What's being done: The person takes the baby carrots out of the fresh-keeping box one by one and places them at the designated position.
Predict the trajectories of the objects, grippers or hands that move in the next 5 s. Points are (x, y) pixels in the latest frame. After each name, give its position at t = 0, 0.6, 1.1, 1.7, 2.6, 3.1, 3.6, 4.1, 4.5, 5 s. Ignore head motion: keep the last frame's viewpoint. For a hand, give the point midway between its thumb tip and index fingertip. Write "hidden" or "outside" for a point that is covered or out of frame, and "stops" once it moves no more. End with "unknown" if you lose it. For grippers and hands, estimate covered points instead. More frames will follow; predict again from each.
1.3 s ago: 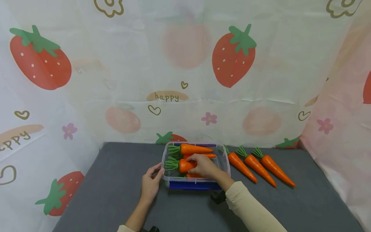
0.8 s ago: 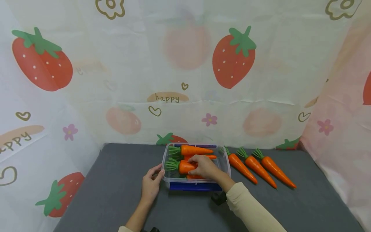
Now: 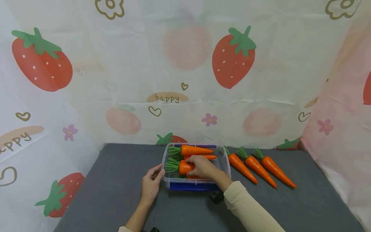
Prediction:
orange carrot with green top: (187, 168) (191, 161) (197, 156) (207, 152) (235, 160) (246, 167) (248, 174) (248, 179) (248, 180) (248, 182)
right hand: (184, 165) (187, 158) (193, 152) (206, 149) (231, 153) (240, 159) (242, 164) (241, 170) (242, 172) (240, 174)

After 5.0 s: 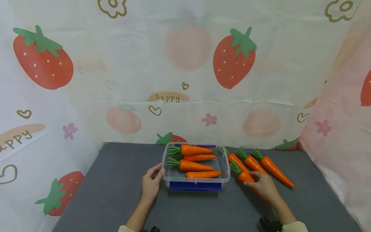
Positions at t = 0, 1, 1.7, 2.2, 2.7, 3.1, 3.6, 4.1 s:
right hand: (240, 174) (239, 169) (226, 156) (212, 145) (200, 140) (191, 139) (186, 144) (184, 147)

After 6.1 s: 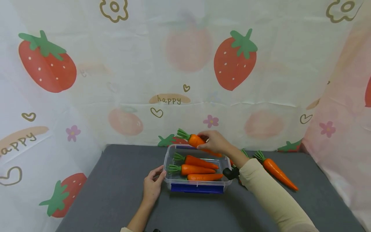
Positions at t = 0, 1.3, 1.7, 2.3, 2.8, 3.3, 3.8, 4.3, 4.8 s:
orange carrot with green top: (199, 142) (242, 156) (247, 167) (253, 178) (253, 186) (252, 189) (253, 198) (253, 198) (249, 198)
right hand: (194, 140) (236, 153) (240, 161) (246, 173) (245, 180) (246, 183) (244, 190) (244, 192) (247, 184)

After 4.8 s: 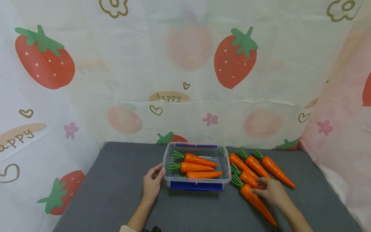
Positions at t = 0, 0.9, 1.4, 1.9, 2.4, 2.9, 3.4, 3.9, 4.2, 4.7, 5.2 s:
right hand: (245, 181) (228, 160) (215, 157) (203, 158) (198, 163) (195, 168) (195, 171) (195, 172) (196, 173) (195, 174) (196, 168)

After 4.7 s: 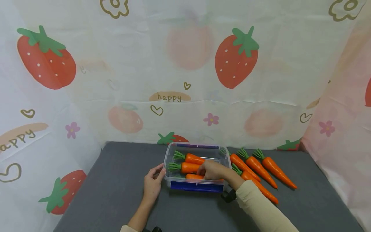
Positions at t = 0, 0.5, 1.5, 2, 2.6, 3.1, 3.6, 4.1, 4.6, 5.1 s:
orange carrot with green top: (198, 177) (199, 173) (209, 153) (221, 148) (241, 150) (259, 158) (268, 167) (273, 176) (276, 187) (277, 191)
right hand: (196, 174) (196, 169) (205, 150) (216, 145) (237, 146) (255, 154) (263, 162) (267, 172) (268, 180) (269, 185)

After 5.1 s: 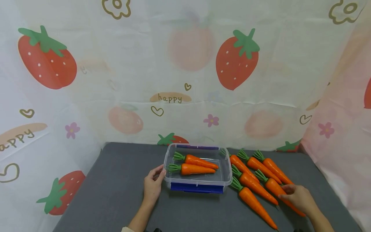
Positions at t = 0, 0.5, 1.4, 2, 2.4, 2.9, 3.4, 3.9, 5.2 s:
right hand: (269, 186) (269, 184) (252, 160) (234, 150) (222, 147) (211, 146) (201, 145) (195, 146) (192, 157)

